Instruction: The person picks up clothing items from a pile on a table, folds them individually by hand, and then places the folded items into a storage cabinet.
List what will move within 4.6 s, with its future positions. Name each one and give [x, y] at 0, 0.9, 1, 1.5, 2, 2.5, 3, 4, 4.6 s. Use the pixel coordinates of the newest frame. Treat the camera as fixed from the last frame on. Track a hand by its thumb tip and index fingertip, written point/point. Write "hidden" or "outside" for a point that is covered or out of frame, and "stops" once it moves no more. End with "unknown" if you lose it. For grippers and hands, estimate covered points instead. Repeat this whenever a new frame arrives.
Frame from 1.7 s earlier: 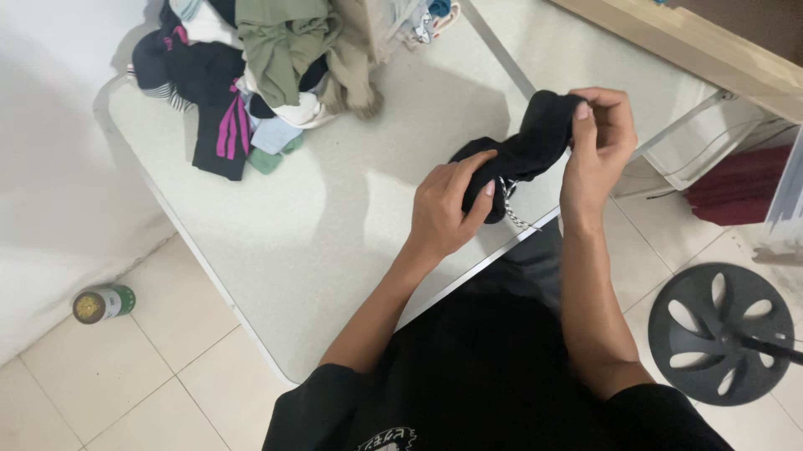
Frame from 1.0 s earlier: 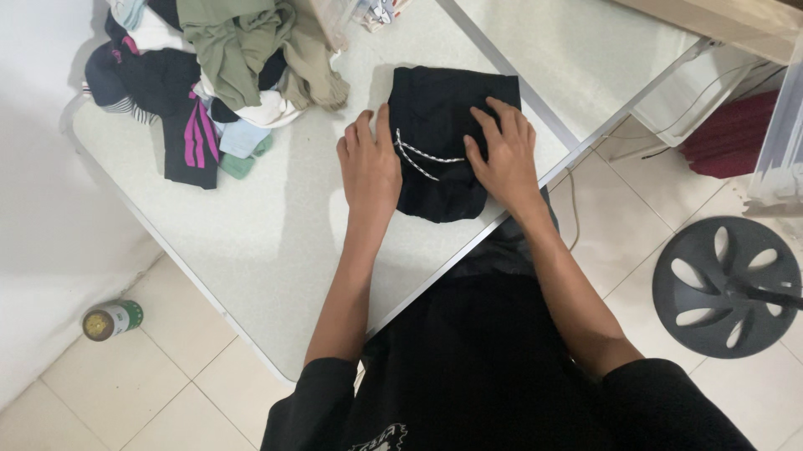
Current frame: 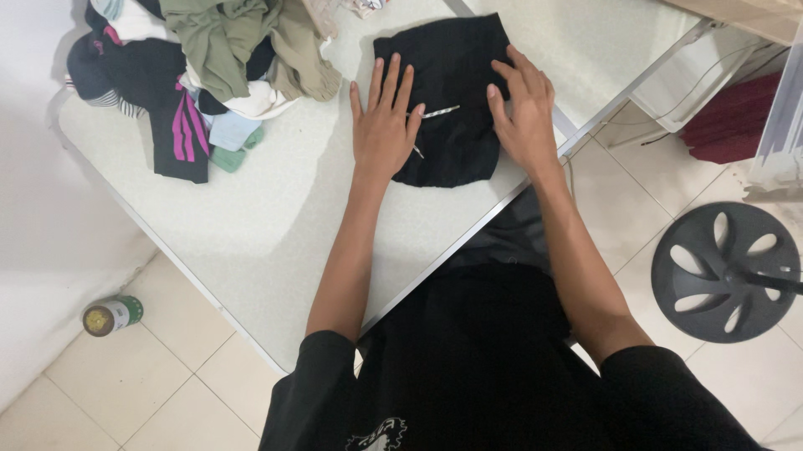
black drawstring shorts: [443, 103] [439, 91] [439, 91] [440, 90] [437, 90] [437, 90] [438, 105] [451, 120] [446, 118]
left hand: [422, 106]/[409, 68] [449, 129]/[439, 101] [451, 130]/[440, 102] [452, 131]/[440, 102] [454, 130]/[443, 98] [437, 115]/[427, 77] [418, 133]/[398, 91] [398, 137]/[406, 112] [418, 120]/[415, 103]
right hand: [491, 89]/[495, 62] [484, 122]/[494, 123] [472, 129]/[489, 111] [501, 123]/[506, 89] [503, 110]/[499, 93] [444, 115]/[458, 75] [451, 134]/[475, 83] [427, 140]/[428, 133] [459, 124]/[451, 107]

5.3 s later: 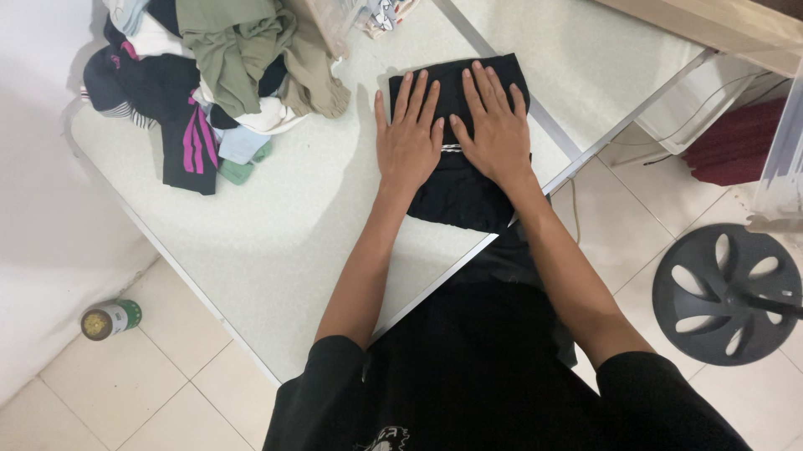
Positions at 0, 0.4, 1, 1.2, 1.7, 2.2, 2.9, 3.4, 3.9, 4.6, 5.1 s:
black drawstring shorts: [460, 142] [453, 136] [459, 129] [459, 124] [464, 126] [465, 128] [463, 128] [467, 126] [473, 139] [462, 142] [466, 140]
left hand: [440, 119]/[435, 82] [431, 107]/[407, 70] [449, 151]/[442, 116] [448, 151]/[443, 110] [433, 147]/[420, 104] [448, 160]/[445, 126] [473, 219]/[471, 193] [464, 219]/[461, 184] [421, 184]/[414, 162] [410, 142]/[400, 119] [424, 120]/[419, 110]
right hand: [454, 118]/[468, 72] [474, 100]/[503, 55] [457, 156]/[461, 119] [466, 151]/[473, 109] [474, 148]/[490, 105] [469, 141]/[474, 123] [493, 146]/[507, 111] [501, 207]/[478, 177] [518, 168]/[512, 156] [513, 122]/[518, 112] [499, 110]/[510, 102]

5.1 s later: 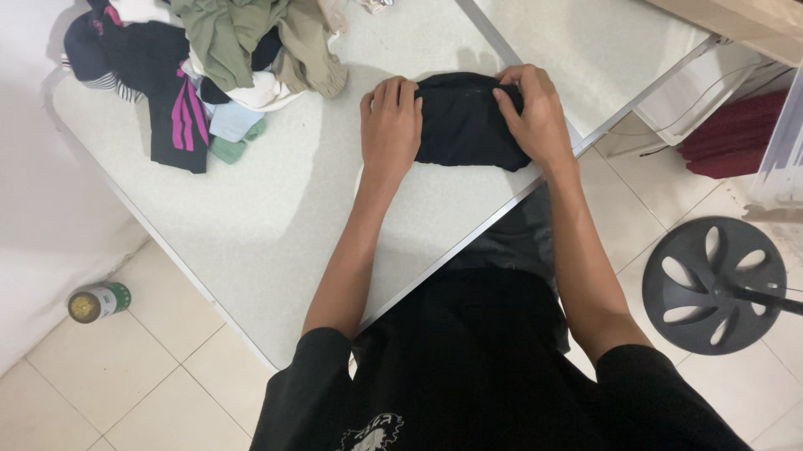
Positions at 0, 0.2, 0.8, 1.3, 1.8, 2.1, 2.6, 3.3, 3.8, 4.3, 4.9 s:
black drawstring shorts: [460, 120] [460, 125] [461, 122] [457, 122] [455, 124] [454, 121] [449, 122] [459, 130] [452, 121] [462, 120] [468, 137]
left hand: [418, 99]/[413, 88] [418, 97]/[414, 90] [419, 97]/[416, 87] [407, 97]/[392, 60] [448, 125]/[448, 88] [447, 127]/[442, 85] [431, 143]/[415, 99] [428, 97]/[429, 94] [418, 95]/[420, 91] [418, 133]/[422, 102] [475, 119]/[471, 86]
right hand: [495, 90]/[507, 82] [501, 91]/[513, 83] [441, 128]/[449, 89] [442, 128]/[453, 78] [450, 122]/[454, 82] [459, 119]/[461, 79] [470, 117]/[489, 73] [481, 89]/[480, 83] [466, 117]/[470, 92] [479, 132]/[467, 96] [474, 116]/[469, 81]

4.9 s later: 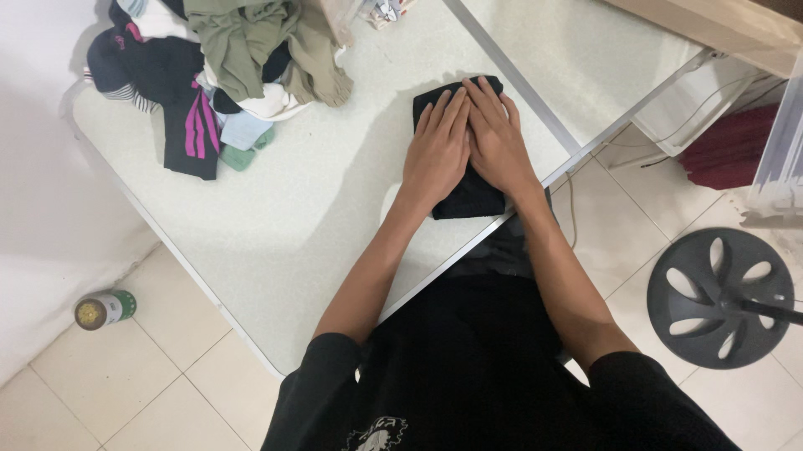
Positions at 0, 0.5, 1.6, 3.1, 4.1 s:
black drawstring shorts: [460, 148] [458, 149] [453, 133] [444, 127] [444, 127]
left hand: [467, 131]/[463, 98] [447, 137]/[448, 100] [428, 145]/[431, 112] [426, 153]/[403, 107] [407, 127]/[401, 112]
right hand: [466, 127]/[461, 94] [460, 130]/[468, 86] [468, 140]/[473, 97] [470, 132]/[482, 105] [467, 116]/[474, 106]

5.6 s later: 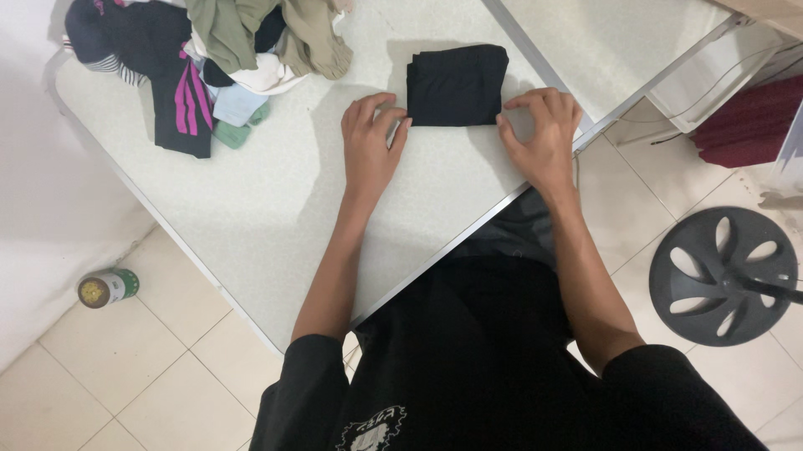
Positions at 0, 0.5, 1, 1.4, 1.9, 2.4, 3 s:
black drawstring shorts: [455, 86] [455, 93] [457, 94] [454, 95] [450, 97] [462, 98] [446, 104]
left hand: [408, 122]/[403, 116] [415, 135]/[406, 131] [458, 115]/[451, 74] [456, 110]/[451, 64] [434, 116]/[425, 69] [454, 109]/[458, 63] [405, 117]/[397, 85]
right hand: [501, 124]/[510, 111] [499, 127]/[507, 124] [473, 105]/[477, 68] [461, 106]/[464, 60] [464, 101]/[481, 51] [469, 100]/[471, 59] [500, 102]/[518, 77]

